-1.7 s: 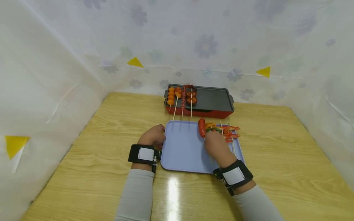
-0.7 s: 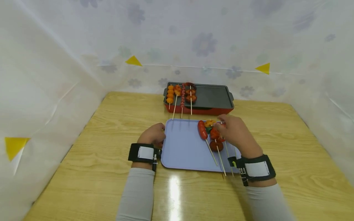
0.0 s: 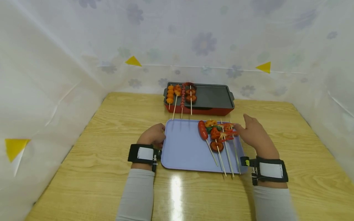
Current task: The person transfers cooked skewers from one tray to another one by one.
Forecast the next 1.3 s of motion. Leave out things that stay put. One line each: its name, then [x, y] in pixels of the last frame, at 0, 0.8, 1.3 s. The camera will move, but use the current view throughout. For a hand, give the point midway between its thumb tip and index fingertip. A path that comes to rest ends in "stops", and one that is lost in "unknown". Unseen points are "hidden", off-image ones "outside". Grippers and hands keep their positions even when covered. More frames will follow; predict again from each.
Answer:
left hand: [165, 134] [165, 135] [192, 106]
right hand: [240, 119] [240, 143] [240, 142]

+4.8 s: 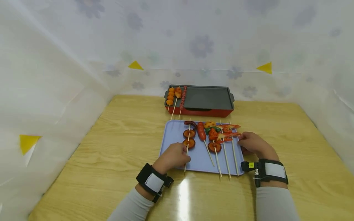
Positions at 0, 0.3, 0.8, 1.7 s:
left hand: [188, 158] [189, 153] [187, 130] [183, 108]

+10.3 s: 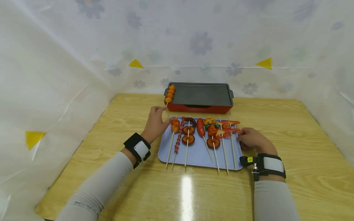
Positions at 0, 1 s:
left hand: [171, 113] [166, 104]

